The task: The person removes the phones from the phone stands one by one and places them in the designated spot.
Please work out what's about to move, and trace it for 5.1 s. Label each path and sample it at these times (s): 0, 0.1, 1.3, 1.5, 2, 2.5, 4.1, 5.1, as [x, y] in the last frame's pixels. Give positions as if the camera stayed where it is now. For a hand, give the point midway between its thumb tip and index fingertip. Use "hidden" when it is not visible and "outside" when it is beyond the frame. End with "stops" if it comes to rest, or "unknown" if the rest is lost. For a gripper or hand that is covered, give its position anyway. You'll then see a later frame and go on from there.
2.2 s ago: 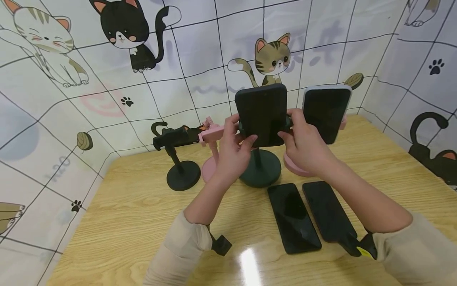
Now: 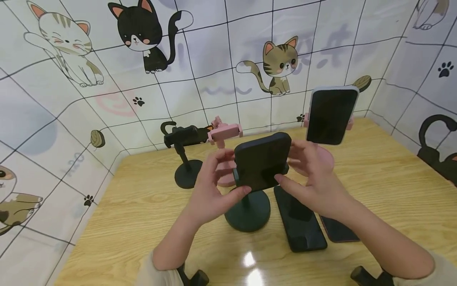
black smartphone: [261, 162] [262, 162] [245, 154] [245, 154] [243, 151] [242, 149] hidden [349, 211]
left hand: [246, 169] [247, 168] [255, 173] [255, 173] [255, 172] [255, 173] [260, 166] [262, 158]
right hand: [282, 163] [283, 158] [239, 150] [238, 149] stops

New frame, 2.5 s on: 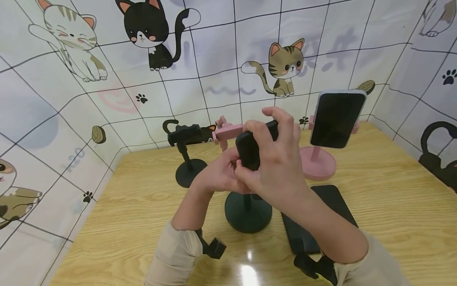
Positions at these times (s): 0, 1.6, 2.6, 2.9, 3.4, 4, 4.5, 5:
black smartphone: [250, 149] hidden [354, 214] [377, 222] [387, 227] [387, 225] [379, 222] [377, 220]
dark green phone stand: [247, 203] [249, 201] [254, 194] [265, 180] [280, 158] [280, 151] stops
left hand: [262, 174] [267, 167] [269, 159] [274, 144] [291, 120] [293, 117] stops

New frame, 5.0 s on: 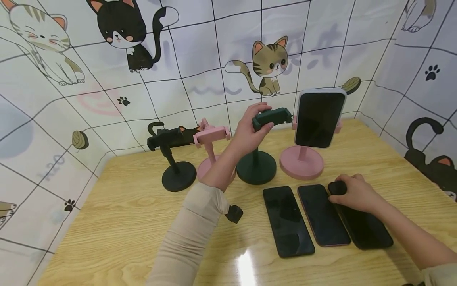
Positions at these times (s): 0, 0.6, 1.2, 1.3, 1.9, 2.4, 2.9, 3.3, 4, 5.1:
black smartphone: [361, 220] [360, 220] [360, 220] [361, 220] [359, 220] [348, 220] stops
dark green phone stand: [256, 156] [250, 156] [249, 155] [248, 155] [248, 148] stops
smartphone in light blue case: [319, 118] [319, 118] [319, 118] [319, 118] [319, 118] [319, 118] [319, 119] [323, 124] [323, 129] [306, 142]
pink phone stand with wide base: [302, 153] [302, 153] [302, 153] [302, 153] [302, 153] [302, 153] [303, 156] [302, 158] [302, 161] [280, 185]
left hand: [275, 116] [273, 116] [271, 115] [270, 115] [258, 125] [292, 133] [301, 127] [303, 132] [305, 137] [282, 157]
right hand: [336, 191] [335, 189] [335, 189] [336, 189] [336, 189] [338, 151] [331, 132] [333, 133] [337, 137] [320, 154]

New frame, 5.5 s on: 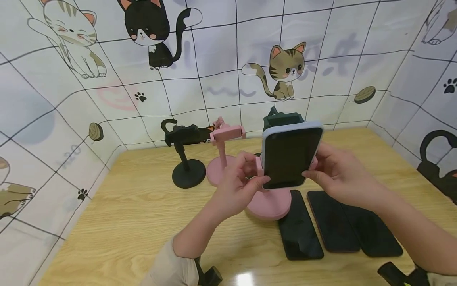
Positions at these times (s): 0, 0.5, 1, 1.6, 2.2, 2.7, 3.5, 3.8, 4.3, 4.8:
smartphone in light blue case: [289, 155] [264, 163] [257, 170] [258, 174] [245, 170] [246, 169] [247, 169] [247, 169] [250, 174] [253, 181]
pink phone stand with wide base: [269, 195] [253, 201] [246, 206] [244, 207] [232, 208] [233, 207] stops
left hand: [268, 173] [246, 179] [240, 185] [244, 175] [254, 179] [257, 180] [258, 180] [259, 181] [257, 185] [256, 180]
right hand: [303, 167] [281, 173] [274, 178] [273, 172] [229, 165] [236, 162] [236, 160] [235, 161] [234, 168] [237, 177]

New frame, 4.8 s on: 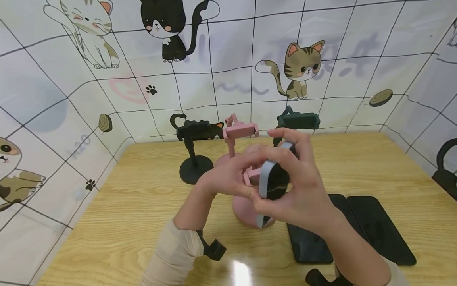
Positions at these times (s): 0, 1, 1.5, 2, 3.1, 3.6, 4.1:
smartphone in light blue case: [273, 181] [288, 190] [324, 194] [376, 222] [423, 237] [427, 239] [421, 236]
pink phone stand with wide base: [248, 204] [256, 204] [258, 201] [267, 193] [335, 161] [330, 162] [325, 166]
left hand: [273, 180] [274, 173] [275, 170] [289, 157] [366, 140] [360, 137] [361, 128]
right hand: [256, 176] [276, 196] [311, 187] [352, 194] [391, 207] [393, 209] [391, 205]

